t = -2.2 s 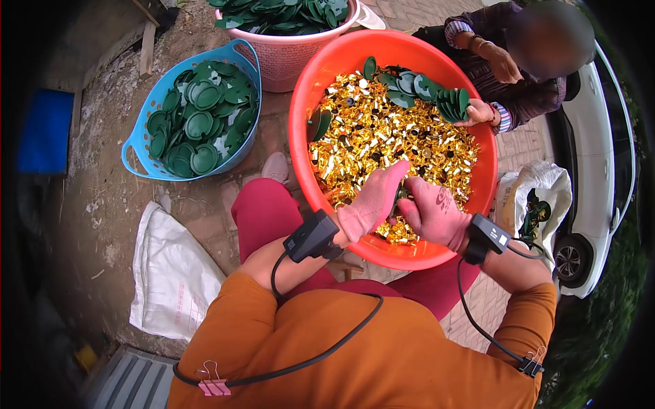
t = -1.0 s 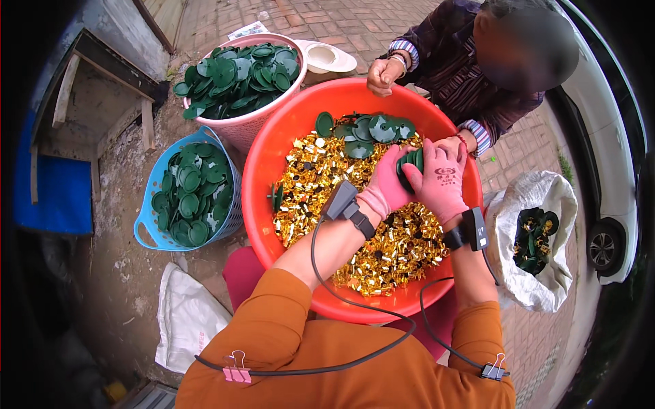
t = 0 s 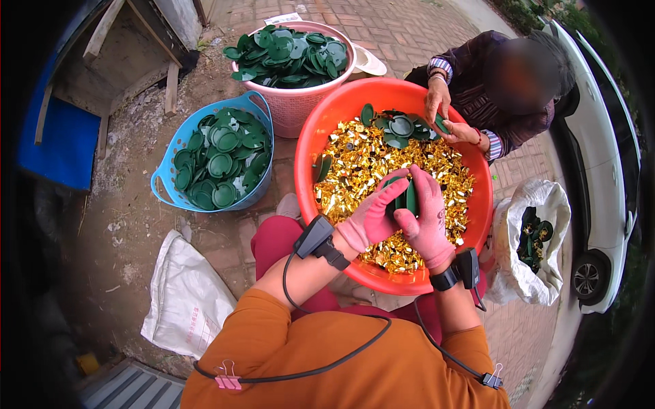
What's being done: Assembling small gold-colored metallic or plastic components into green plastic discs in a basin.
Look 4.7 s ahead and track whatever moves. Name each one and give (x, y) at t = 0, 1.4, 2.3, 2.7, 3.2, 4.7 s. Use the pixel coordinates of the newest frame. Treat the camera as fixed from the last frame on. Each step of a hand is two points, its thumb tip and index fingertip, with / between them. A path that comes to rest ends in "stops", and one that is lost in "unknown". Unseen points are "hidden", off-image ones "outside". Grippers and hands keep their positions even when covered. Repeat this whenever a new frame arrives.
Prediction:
stack of green plastic discs: (402, 196) (387, 191) (314, 139) (340, 160) (364, 172) (397, 214)
small bunch of green discs: (322, 168) (322, 168) (356, 133) (365, 137) stops
left hand: (401, 183)/(414, 169) (377, 183)/(394, 161) (283, 134)/(304, 107) (332, 145)/(336, 130) (368, 160)/(367, 141) (412, 194)/(420, 188)
right hand: (398, 212)/(418, 169) (434, 179)/(422, 171) (353, 154)/(359, 144) (381, 186)/(383, 170) (395, 193)/(397, 183) (427, 220)/(432, 200)

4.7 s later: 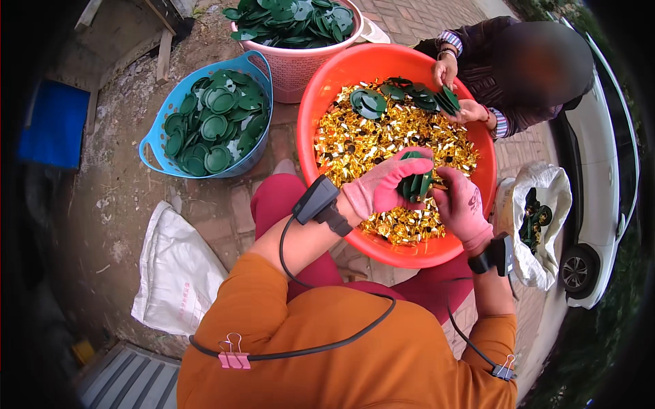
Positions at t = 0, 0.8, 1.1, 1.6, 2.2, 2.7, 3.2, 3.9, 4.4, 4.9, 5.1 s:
stack of green plastic discs: (414, 179) (411, 182) (413, 198) (415, 183) (407, 156) (409, 159) (412, 169) (407, 178) (411, 166) (404, 198) (397, 191)
small gold cap: hidden hidden hidden hidden hidden hidden (464, 183) (435, 183) hidden hidden hidden
left hand: (424, 160)/(430, 156) (422, 166)/(432, 165) (421, 177)/(435, 187) (431, 184)/(429, 168) (394, 136)/(418, 125) (392, 137)/(422, 130) (400, 149)/(426, 138) (417, 167)/(428, 159) (423, 173)/(424, 157) (416, 167)/(426, 190) (411, 166)/(415, 169)
right hand: (436, 191)/(442, 170) (442, 204)/(445, 184) (439, 211)/(432, 191) (430, 189)/(425, 197) (432, 192)/(434, 186) (422, 195)/(428, 186) (457, 189)/(461, 167) (431, 191)/(429, 174) (427, 179)/(423, 178) (434, 204)/(424, 185) (417, 190)/(417, 180)

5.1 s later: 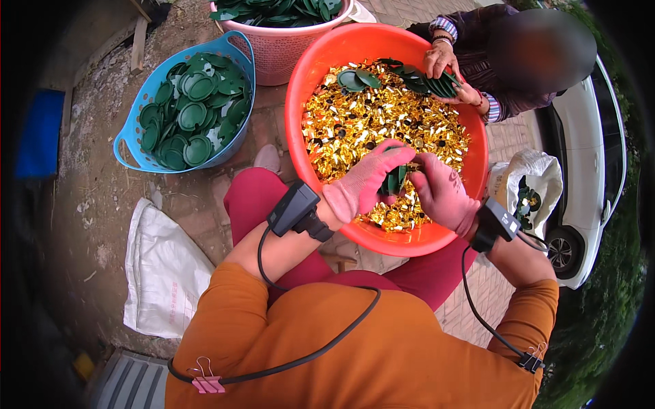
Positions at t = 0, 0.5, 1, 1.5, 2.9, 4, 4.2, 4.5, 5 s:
stack of green plastic discs: (393, 178) (401, 174) (394, 166) (401, 183) (401, 170) (413, 179) (410, 181) (411, 188) (409, 180)
green plastic disc: (401, 177) (469, 177) hidden hidden hidden hidden hidden hidden hidden
small gold cap: hidden hidden hidden hidden hidden (433, 178) (425, 184) (425, 189) hidden
left hand: (408, 152)/(411, 155) (412, 150)/(420, 149) (405, 141)/(409, 141) (419, 162)/(415, 166) (410, 151)/(414, 152) (426, 151)/(433, 170) (423, 151)/(429, 173) (424, 162)/(429, 178) (421, 155)/(426, 170)
right hand: (413, 177)/(413, 166) (490, 184)/(477, 190) (407, 201)/(412, 192) (415, 198)/(417, 193) (497, 290)/(483, 273) (432, 186)/(429, 166) (420, 193)/(429, 171) (419, 196)/(427, 176) (426, 180)/(427, 176)

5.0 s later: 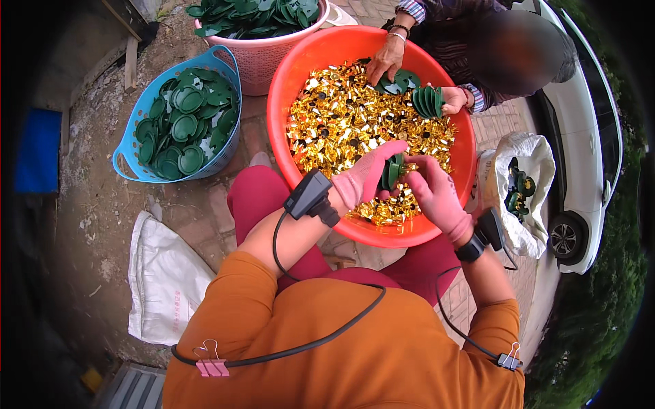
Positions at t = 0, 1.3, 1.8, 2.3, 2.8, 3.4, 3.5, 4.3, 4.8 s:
stack of green plastic discs: (392, 172) (373, 157) (391, 173) (389, 177) (392, 178) (385, 148) (384, 168) (381, 158) (379, 152)
green plastic disc: hidden hidden hidden (392, 176) (395, 177) (387, 168) (386, 167) (440, 168) hidden
left hand: (402, 146)/(408, 161) (381, 131)/(388, 136) (406, 148)/(403, 154) (402, 150)/(407, 157) (403, 155)/(408, 163) (400, 152)/(399, 153) (394, 139)/(400, 158) (396, 139)/(390, 141) (378, 122)/(388, 138)
right hand: (408, 169)/(410, 166) (419, 181)/(425, 177) (420, 176)/(420, 176) (412, 180)/(403, 166) (406, 183)/(403, 168) (398, 165)/(394, 166) (401, 172)/(402, 160) (456, 171)/(447, 170) (410, 147)/(416, 138)

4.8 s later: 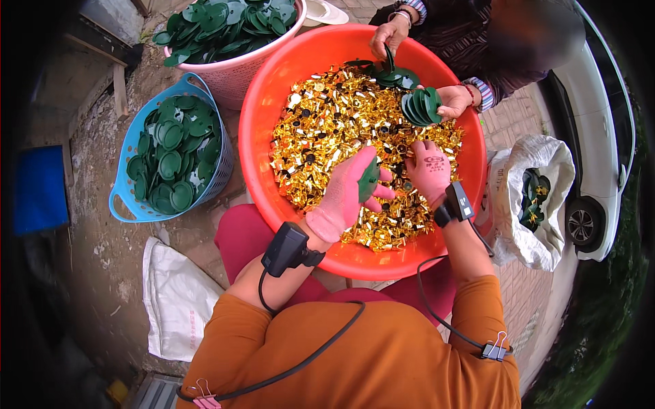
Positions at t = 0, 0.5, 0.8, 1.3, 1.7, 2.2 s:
stack of green plastic discs: (368, 180) (373, 189) (375, 193) (368, 199) (368, 196) (367, 192)
small gold cap: hidden (418, 179) (395, 196) (386, 202) hidden hidden
left hand: (363, 147)/(379, 160) (376, 156)/(392, 170) (380, 162)/(394, 187) (371, 166)/(388, 184) (387, 207)/(381, 207) (363, 152)/(381, 176)
right hand: (410, 160)/(416, 148) (416, 190)/(416, 172) (400, 208)/(401, 185) (383, 214)/(385, 188) (376, 218)/(382, 198) (382, 205)/(386, 180)

